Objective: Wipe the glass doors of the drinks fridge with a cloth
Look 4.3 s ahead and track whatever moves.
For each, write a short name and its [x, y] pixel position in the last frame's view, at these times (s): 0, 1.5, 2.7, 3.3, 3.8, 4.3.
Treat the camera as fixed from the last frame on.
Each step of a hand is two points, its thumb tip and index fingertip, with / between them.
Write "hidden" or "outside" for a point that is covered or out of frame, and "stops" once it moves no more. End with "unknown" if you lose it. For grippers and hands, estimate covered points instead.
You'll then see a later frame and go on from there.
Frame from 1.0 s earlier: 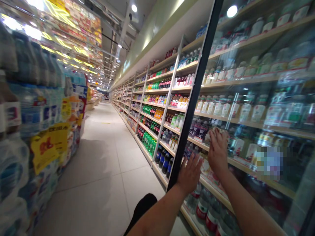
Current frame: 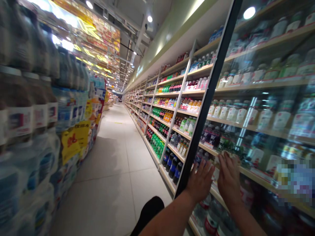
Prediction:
small whitish cloth: [228, 161] [231, 176] [227, 139] [227, 148] [220, 200] [224, 169]
left hand: [211, 179]/[213, 167] [211, 178]/[213, 167] [210, 178]/[213, 167] [208, 177]/[212, 167] [210, 179]/[212, 168] [213, 183]/[219, 172]
right hand: [221, 169]/[221, 157] [223, 185]/[222, 171] [221, 143]/[219, 131] [221, 158]/[220, 147] [223, 214]/[213, 198] [220, 181]/[225, 169]

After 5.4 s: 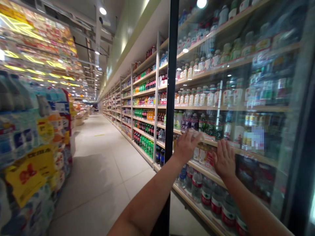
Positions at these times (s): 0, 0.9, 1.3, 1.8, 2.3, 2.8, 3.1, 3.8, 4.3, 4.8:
small whitish cloth: [193, 137] [183, 125] [189, 129] [194, 125] [194, 135] [191, 138] [188, 132] [187, 130] [188, 120] [192, 125]
left hand: [196, 141]/[201, 134] [192, 135]/[196, 127] [192, 139]/[198, 131] [195, 133]/[202, 125] [193, 140]/[201, 133] [192, 146]/[203, 140] [195, 146]/[201, 137] [195, 144]/[198, 133] [197, 135]/[198, 123] [200, 140]/[202, 127]

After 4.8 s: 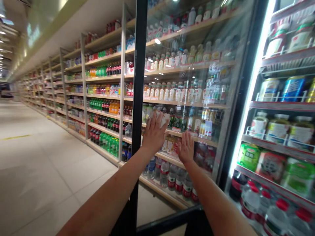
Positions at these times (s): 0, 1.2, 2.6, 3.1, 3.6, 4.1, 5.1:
small whitish cloth: [162, 120] [165, 111] [167, 159] [167, 148] [165, 150] [171, 132] [167, 121]
left hand: [168, 134]/[171, 122] [171, 129]/[175, 117] [169, 171]/[175, 162] [168, 160]/[174, 151] [167, 160]/[173, 150] [173, 147]/[174, 131] [162, 150]/[162, 138]

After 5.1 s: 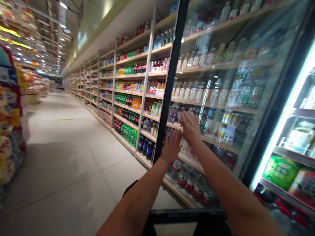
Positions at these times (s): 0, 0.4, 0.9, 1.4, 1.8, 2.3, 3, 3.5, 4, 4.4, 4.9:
small whitish cloth: [190, 119] [189, 116] [196, 120] [191, 131] [192, 142] [185, 160] [194, 142] [192, 135] [192, 115] [189, 113] [190, 125]
right hand: [184, 122]/[181, 113] [186, 120]/[180, 113] [192, 127]/[187, 117] [190, 134]/[185, 126] [190, 145]/[184, 136] [184, 163]/[176, 157] [192, 146]/[187, 138] [191, 137]/[185, 130] [190, 120]/[184, 112] [184, 117]/[178, 108] [191, 127]/[184, 120]

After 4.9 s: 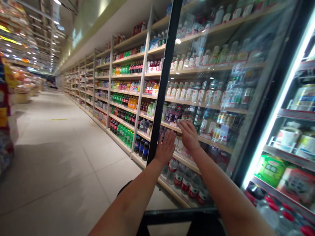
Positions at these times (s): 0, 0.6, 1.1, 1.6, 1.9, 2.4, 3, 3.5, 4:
small whitish cloth: [184, 125] [189, 145] [176, 166] [184, 151] [185, 146] [185, 144] [188, 133] [186, 119] [186, 125]
right hand: [185, 127]/[178, 120] [186, 152]/[180, 144] [175, 171]/[169, 167] [183, 153]/[176, 146] [185, 148]/[180, 140] [183, 147]/[178, 139] [186, 136]/[182, 128] [184, 121]/[179, 112] [185, 129]/[179, 121]

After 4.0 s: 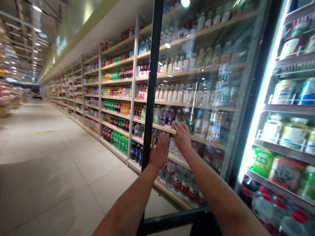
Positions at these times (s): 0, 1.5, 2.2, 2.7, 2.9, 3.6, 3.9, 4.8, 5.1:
small whitish cloth: [178, 127] [175, 159] [182, 141] [176, 121] [164, 126] [179, 129] [182, 134] [179, 148] [184, 136]
right hand: [178, 131]/[171, 124] [174, 164]/[168, 159] [181, 144]/[175, 137] [173, 125]/[166, 118] [162, 130]/[156, 125] [178, 135]/[172, 127] [180, 140]/[174, 132] [179, 151]/[173, 143] [180, 143]/[176, 134]

